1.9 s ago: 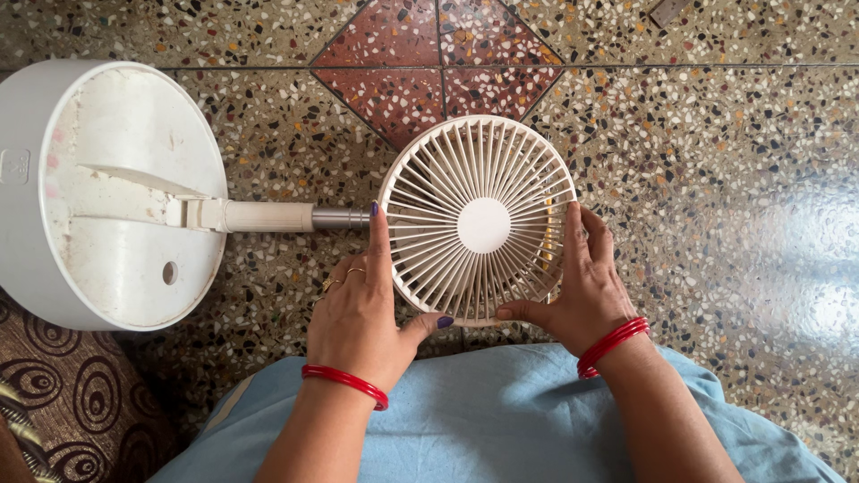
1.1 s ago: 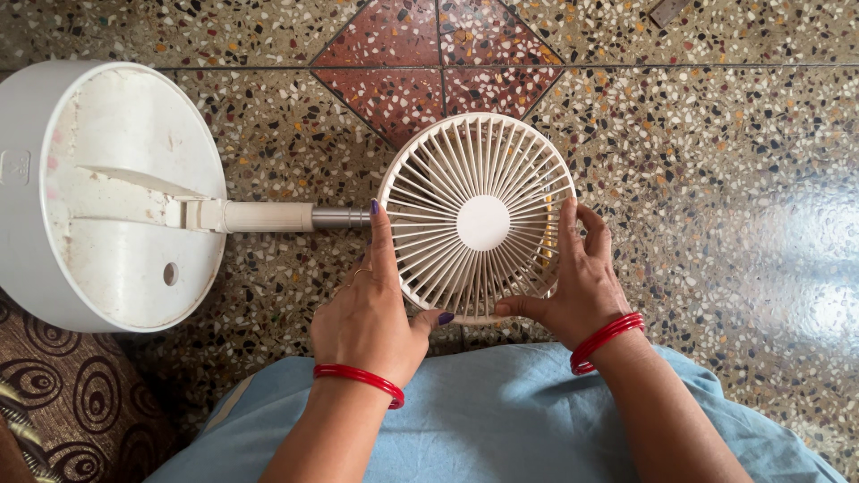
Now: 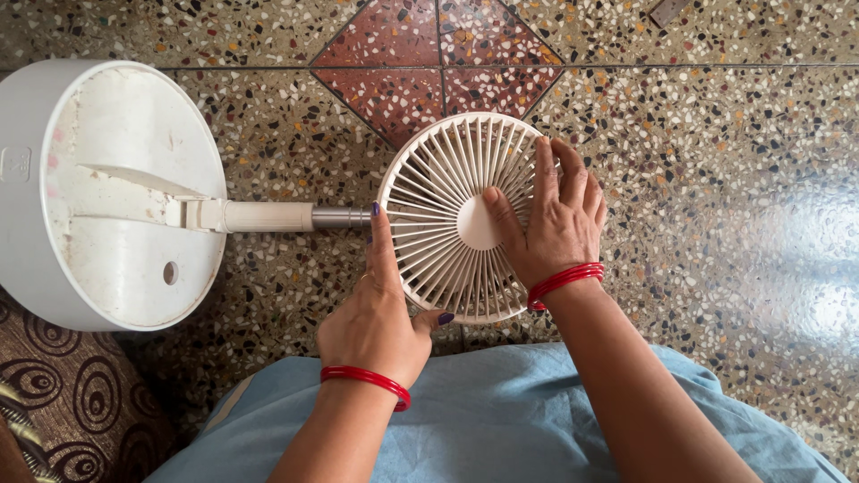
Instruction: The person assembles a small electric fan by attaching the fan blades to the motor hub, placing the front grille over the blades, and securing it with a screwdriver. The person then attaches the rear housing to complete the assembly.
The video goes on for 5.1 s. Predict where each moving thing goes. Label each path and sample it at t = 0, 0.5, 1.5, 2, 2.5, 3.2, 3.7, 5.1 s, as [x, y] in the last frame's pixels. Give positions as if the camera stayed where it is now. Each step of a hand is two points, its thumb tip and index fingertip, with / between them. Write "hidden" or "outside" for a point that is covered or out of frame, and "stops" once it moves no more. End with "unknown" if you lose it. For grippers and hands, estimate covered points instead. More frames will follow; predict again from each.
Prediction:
white folding electric fan: [482, 223] [479, 217] [485, 190] [481, 189] [482, 189] [452, 231] [461, 219] [450, 193]
left hand: [440, 313]/[365, 211] [439, 310]/[367, 198] [394, 214]/[368, 201] [397, 211]/[409, 218] [398, 215]/[405, 219] [289, 207]/[311, 241] [289, 188]/[267, 160] [366, 223]/[330, 208]
right hand: [489, 196]/[552, 138] [606, 261]/[627, 206] [555, 239]/[535, 230] [548, 236]/[535, 231] [579, 232]/[532, 233] [506, 277]/[558, 206] [552, 255]/[555, 217] [549, 264]/[559, 251]

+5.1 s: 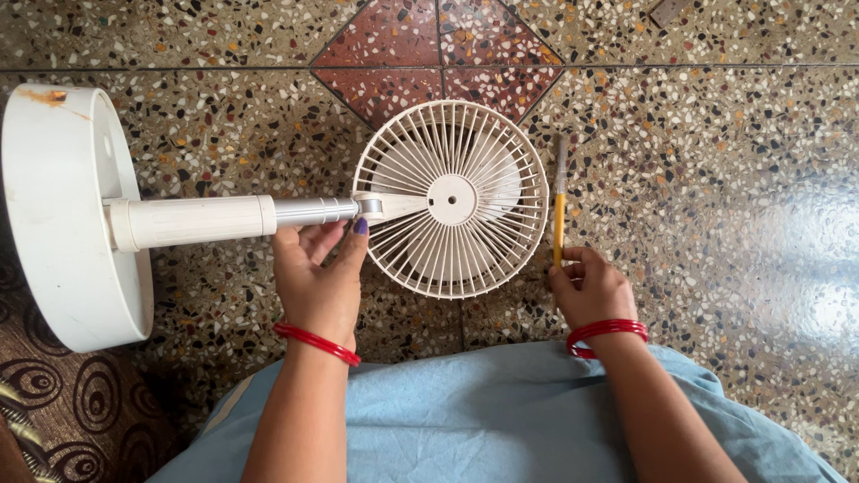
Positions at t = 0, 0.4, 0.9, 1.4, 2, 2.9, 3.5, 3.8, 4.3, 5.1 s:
white folding electric fan: [451, 200] [455, 204] [498, 225] stops
yellow-handled screwdriver: [558, 225] [684, 227] [638, 218] [610, 201] [545, 227] [538, 245] [559, 227] [547, 243] [546, 215] [546, 248]
left hand: [368, 230]/[333, 216] [338, 214]/[314, 205] [395, 224]/[373, 209] [394, 221]/[374, 210] [397, 219]/[381, 215] [399, 220]/[381, 214] [397, 220]/[381, 214] [397, 221]/[382, 214] [400, 219]/[390, 214] [421, 221]/[400, 208]
right hand: [550, 270]/[560, 257] [601, 239]/[603, 231] [551, 225]/[550, 214] [528, 217]/[535, 208] [491, 223]/[522, 206] [514, 253]/[539, 216] [520, 226]/[552, 213] [523, 250]/[520, 223] [503, 219]/[529, 212] [489, 229]/[522, 226]

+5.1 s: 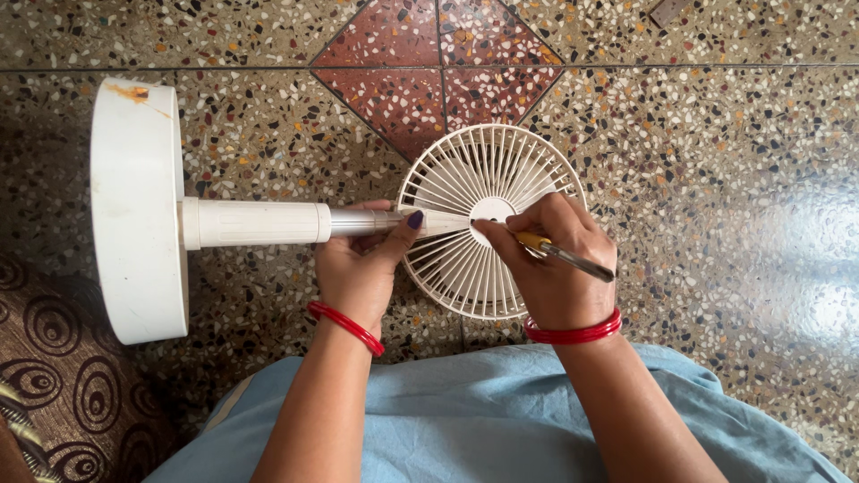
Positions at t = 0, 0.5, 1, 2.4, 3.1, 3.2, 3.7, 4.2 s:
yellow-handled screwdriver: [540, 244] [539, 229] [536, 237] [456, 209] [443, 215] [451, 216] [445, 212] [421, 198]
left hand: [415, 219]/[394, 206] [415, 219]/[385, 203] [415, 218]/[383, 206] [484, 219]/[478, 202] [473, 208]/[461, 207] [484, 207]/[471, 205] [463, 205]/[473, 189] [445, 192]/[436, 182]
right hand: [483, 226]/[515, 222] [504, 232]/[505, 214] [496, 263]/[520, 190] [523, 254]/[538, 200] stops

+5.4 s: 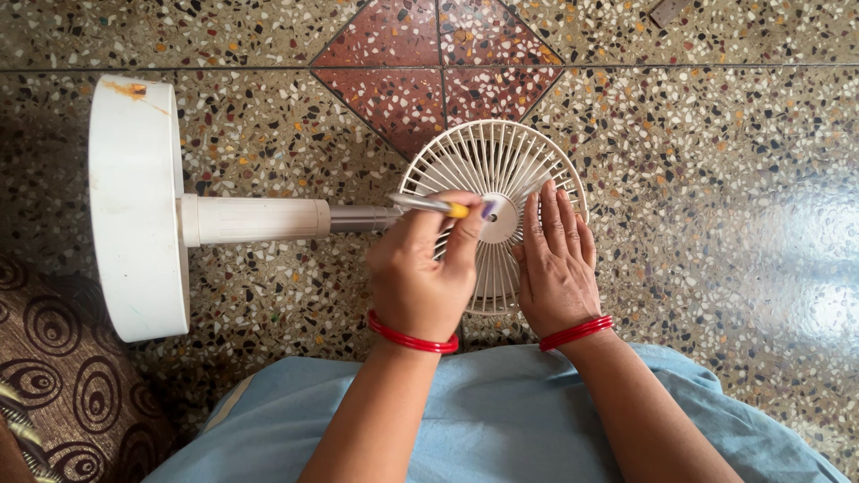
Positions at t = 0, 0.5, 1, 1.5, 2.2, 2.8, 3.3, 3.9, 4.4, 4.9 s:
yellow-handled screwdriver: [452, 209] [426, 206] [425, 204] [442, 205] [443, 206] [399, 123] [369, 29] [369, 29] [360, 19] [401, 55]
left hand: [478, 208]/[468, 200] [433, 209]/[423, 162] [448, 197]/[431, 196] [461, 206]/[450, 198] [462, 205]/[452, 197] [436, 192]/[400, 182] [362, 147]/[335, 72] [361, 127]/[340, 71] [344, 90]/[317, 37] [364, 116]/[353, 114]

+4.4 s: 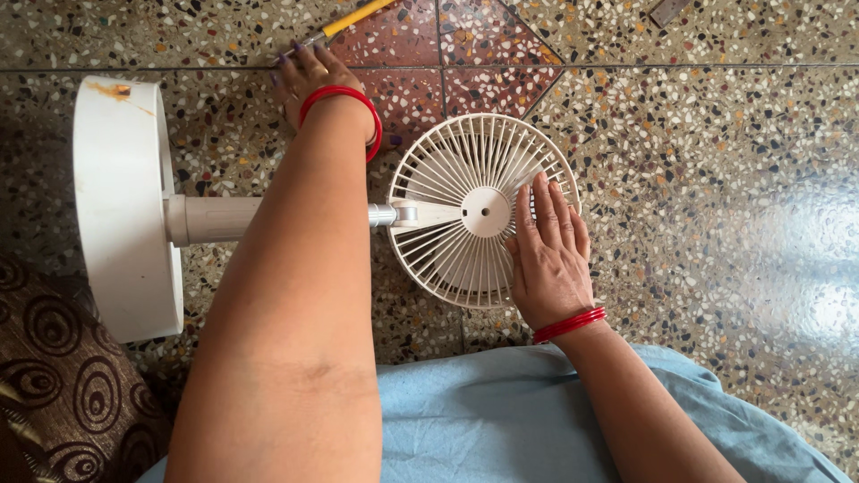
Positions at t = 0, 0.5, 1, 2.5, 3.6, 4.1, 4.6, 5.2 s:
white folding electric fan: [485, 212] [485, 212] [485, 212] [485, 212] [583, 212] [605, 219] [601, 219] [628, 217]
yellow-handled screwdriver: [352, 17] [393, 54] [378, 57] [653, 204] hidden hidden hidden hidden
left hand: [338, 89]/[309, 35] [358, 115]/[347, 112] [342, 118]/[343, 98] [324, 269]/[325, 221] [358, 186]/[353, 206] [360, 190]/[359, 182] [393, 233]/[394, 187] [219, 178]/[168, 143]

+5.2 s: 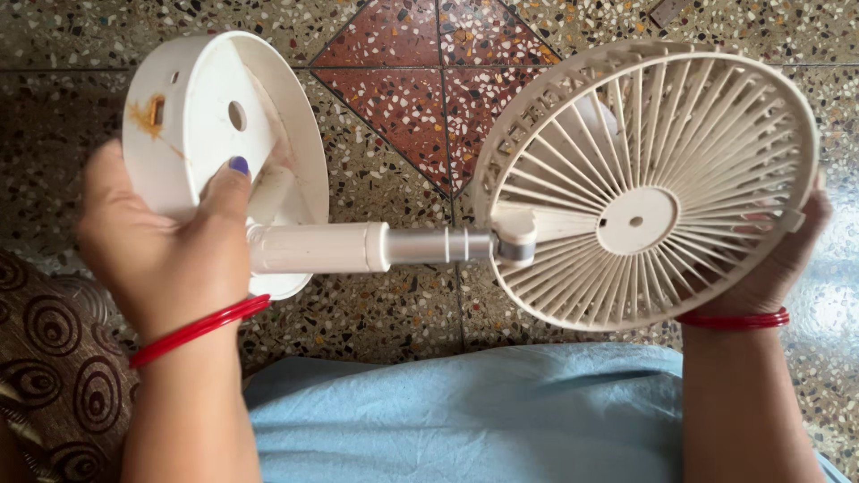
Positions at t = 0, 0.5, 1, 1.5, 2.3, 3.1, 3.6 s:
white folding electric fan: [636, 215] [608, 189] [560, 150] [469, 184] [459, 183] [459, 204] [467, 221]
left hand: [233, 177]/[185, 142] [204, 182]/[139, 132] [393, 202]/[352, 153] [291, 174]/[322, 176] [245, 174]/[321, 175] [352, 188]/[361, 161] [368, 238]/[356, 201]
right hand: [825, 190]/[739, 125] [676, 187]/[710, 147] [557, 209]/[686, 165] [443, 282]/[488, 218] [566, 182]/[558, 143] [570, 225]/[565, 180] [571, 253]/[570, 217]

